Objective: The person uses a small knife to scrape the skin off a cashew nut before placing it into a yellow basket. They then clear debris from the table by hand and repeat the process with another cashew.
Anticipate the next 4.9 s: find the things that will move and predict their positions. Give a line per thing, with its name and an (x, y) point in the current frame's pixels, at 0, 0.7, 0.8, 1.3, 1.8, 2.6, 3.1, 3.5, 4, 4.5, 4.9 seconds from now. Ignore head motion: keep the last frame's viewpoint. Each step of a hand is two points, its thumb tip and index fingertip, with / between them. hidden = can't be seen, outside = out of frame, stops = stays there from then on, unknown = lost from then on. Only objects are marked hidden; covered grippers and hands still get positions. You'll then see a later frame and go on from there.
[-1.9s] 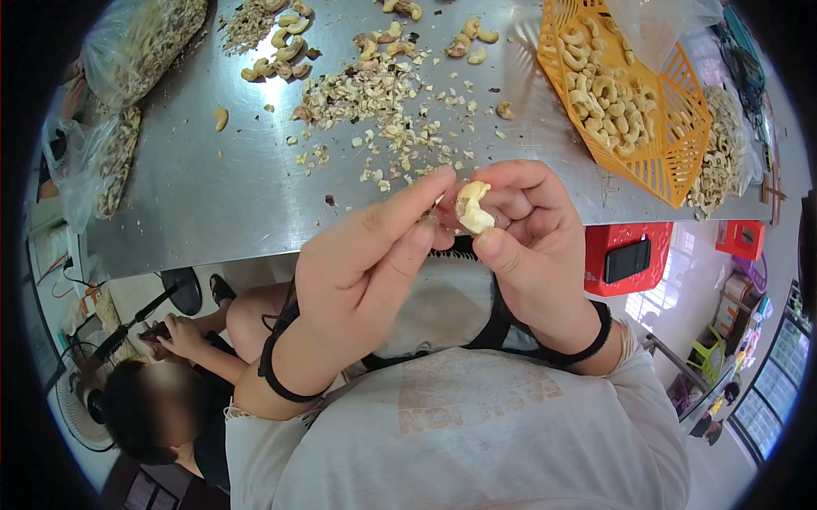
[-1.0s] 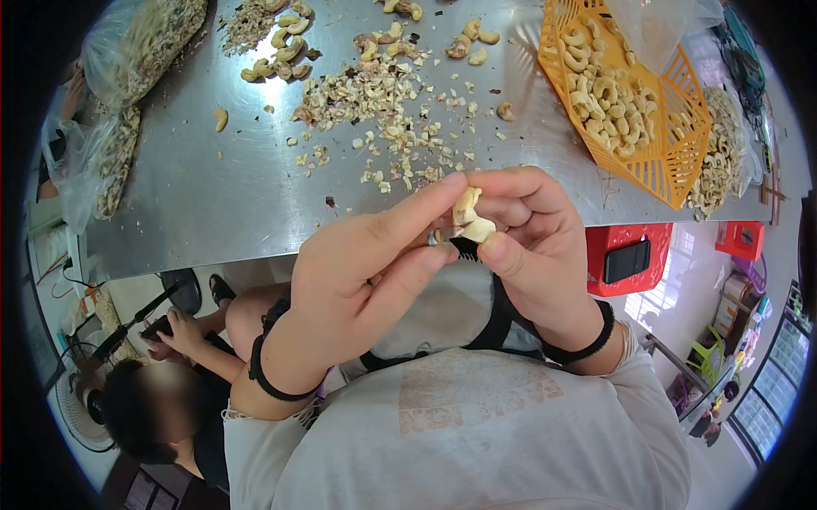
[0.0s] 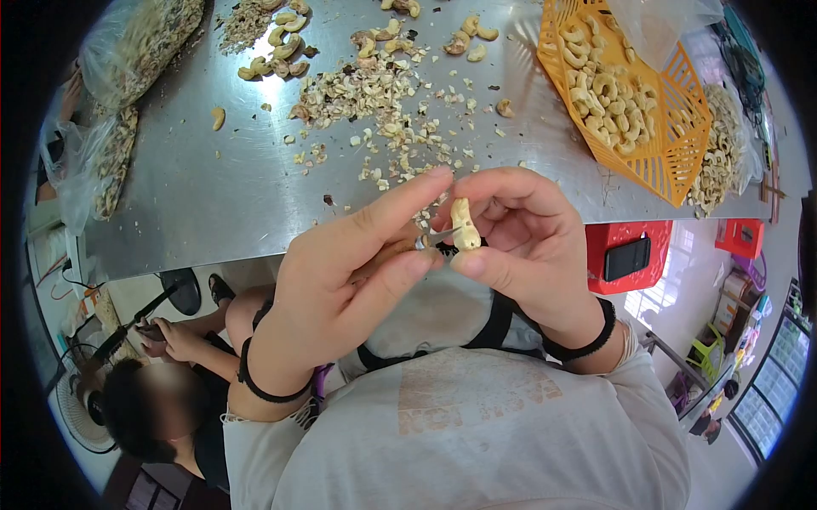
small wooden-handled knife: (424, 241) (430, 246) (431, 243) (423, 234) (427, 234) (425, 236) (428, 262) (422, 246) (434, 265) (424, 253) (423, 268)
pale cashew nut: (465, 226) (461, 244) (462, 240) (462, 227) (459, 229) (461, 224) (463, 247) (463, 239) (462, 251) stops
left hand: (418, 257)/(437, 174) (421, 256)/(456, 183) (425, 252)/(457, 186) (408, 258)/(426, 183) (421, 251)/(451, 179) (416, 256)/(430, 182) (415, 281)/(440, 208) (416, 263)/(443, 196) (413, 274)/(449, 219) (412, 269)/(440, 201) (410, 284)/(440, 202)
right hand: (463, 263)/(463, 185) (450, 284)/(455, 221) (447, 278)/(456, 215) (451, 262)/(450, 198) (450, 256)/(447, 204) (450, 264)/(446, 195) (450, 284)/(452, 226) (447, 277)/(450, 216) (446, 286)/(448, 229) (444, 284)/(446, 225) (448, 283)/(451, 234)

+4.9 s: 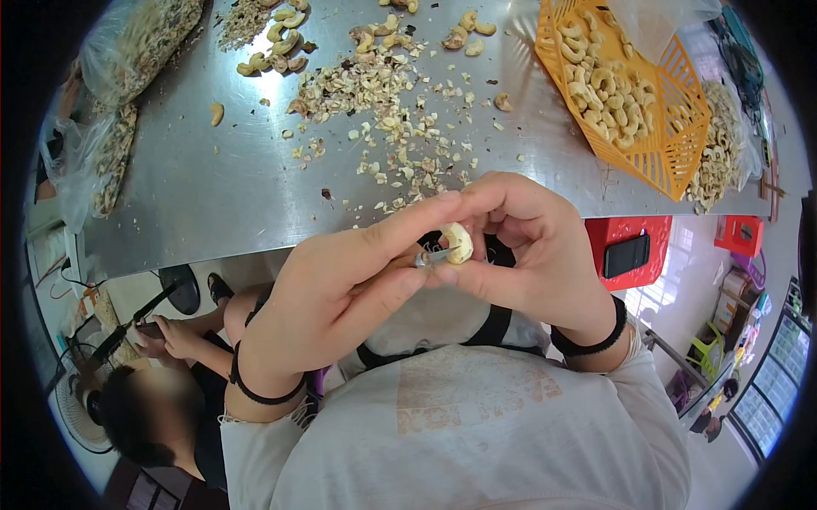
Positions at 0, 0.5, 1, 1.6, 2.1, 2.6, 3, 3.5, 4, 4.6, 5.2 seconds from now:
small wooden-handled knife: (421, 259) (422, 264) (431, 263) (421, 243) (424, 241) (432, 240) (420, 224) (425, 221) (380, 212) (419, 228) (417, 218)
pale cashew nut: (458, 242) (464, 243) (468, 244) (465, 232) (465, 222) (467, 218) (460, 216) (459, 217) (436, 233) (464, 220) (463, 239)
left hand: (408, 275)/(438, 192) (413, 287)/(434, 205) (406, 276)/(447, 221) (412, 260)/(442, 206) (414, 261)/(442, 192) (426, 261)/(453, 186) (415, 251)/(436, 189) (414, 244)/(435, 180) (413, 223)/(422, 201) (417, 243)/(429, 174) (412, 250)/(446, 191)
right hand: (446, 274)/(449, 224) (449, 286)/(454, 227) (450, 278)/(456, 228) (449, 260)/(452, 212) (456, 251)/(477, 211) (467, 248)/(482, 213) (457, 252)/(472, 216) (461, 255)/(476, 217) (447, 254)/(445, 240) (483, 223)/(459, 192) (486, 230)/(463, 214)

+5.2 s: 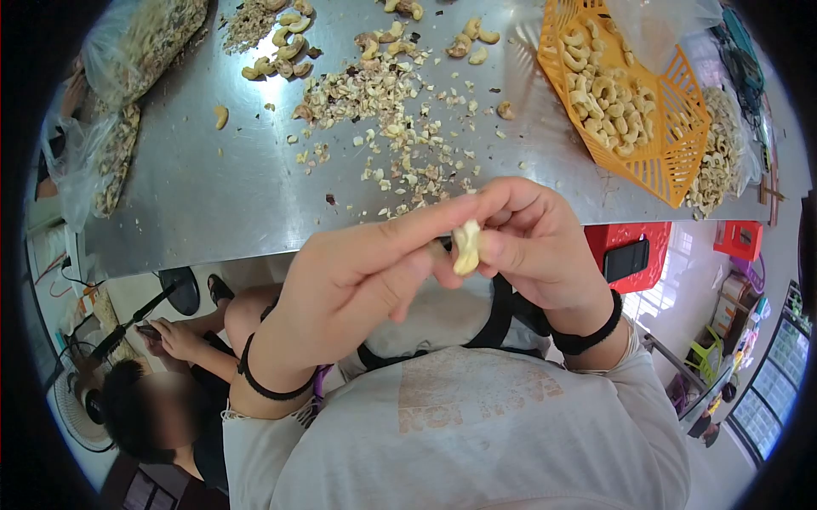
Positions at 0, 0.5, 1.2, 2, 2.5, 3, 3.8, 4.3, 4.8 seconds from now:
small wooden-handled knife: (422, 227) (420, 219) (307, 115) (412, 5) outside (749, 150) outside hidden hidden
pale cashew nut: (466, 247) (512, 219) hidden hidden hidden hidden hidden hidden hidden
left hand: (416, 258)/(450, 200) (411, 234)/(445, 182) (310, 140)/(328, 84) (413, 29)/(400, 6) outside (747, 164)/(744, 148) outside outside outside
right hand: (489, 239)/(466, 223) (532, 220)/(510, 183) (702, 156)/(721, 133) (598, 203)/(605, 172) (603, 200)/(604, 180) (634, 236)/(633, 219) (581, 223)/(582, 204) (575, 229)/(577, 205) (553, 224)/(552, 204)

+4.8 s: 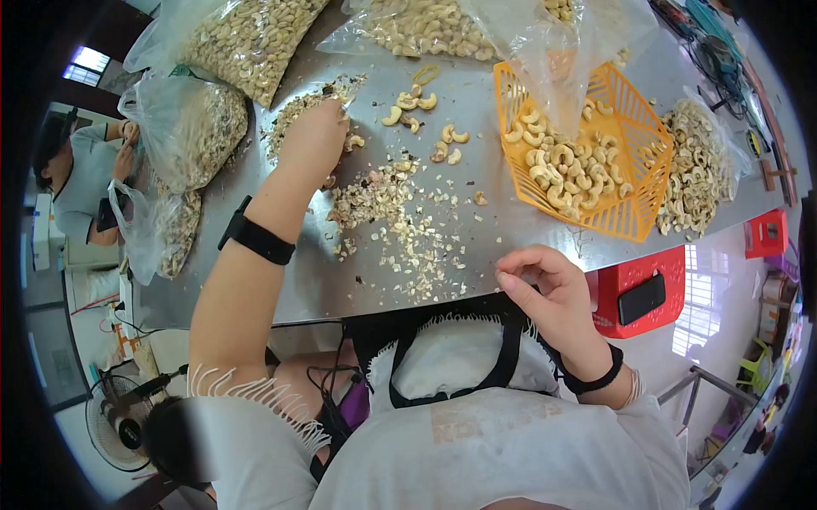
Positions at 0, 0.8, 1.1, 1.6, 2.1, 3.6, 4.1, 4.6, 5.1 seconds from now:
small wooden-handled knife: hidden (377, 189) (417, 277) (421, 275) (447, 302) (440, 295) (439, 288) (446, 298) (446, 301)
cashew nut with brown skin: hidden (412, 192) (456, 282) (466, 279) (476, 283) (468, 283) stops
left hand: (348, 122)/(336, 110) (397, 199)/(383, 197) (443, 296)/(441, 283) (438, 283)/(446, 261) (440, 313)/(448, 264) (446, 305)/(458, 253) (433, 298)/(452, 258) (437, 308)/(462, 269) (443, 314)/(457, 265)
right hand: (505, 282)/(503, 267) (488, 284)/(486, 264) (463, 287)/(455, 262) (473, 288)/(472, 270) (487, 276)/(470, 266) (477, 269)/(457, 267) (474, 274)/(451, 269) (480, 272)/(467, 268) (481, 270)/(465, 267)

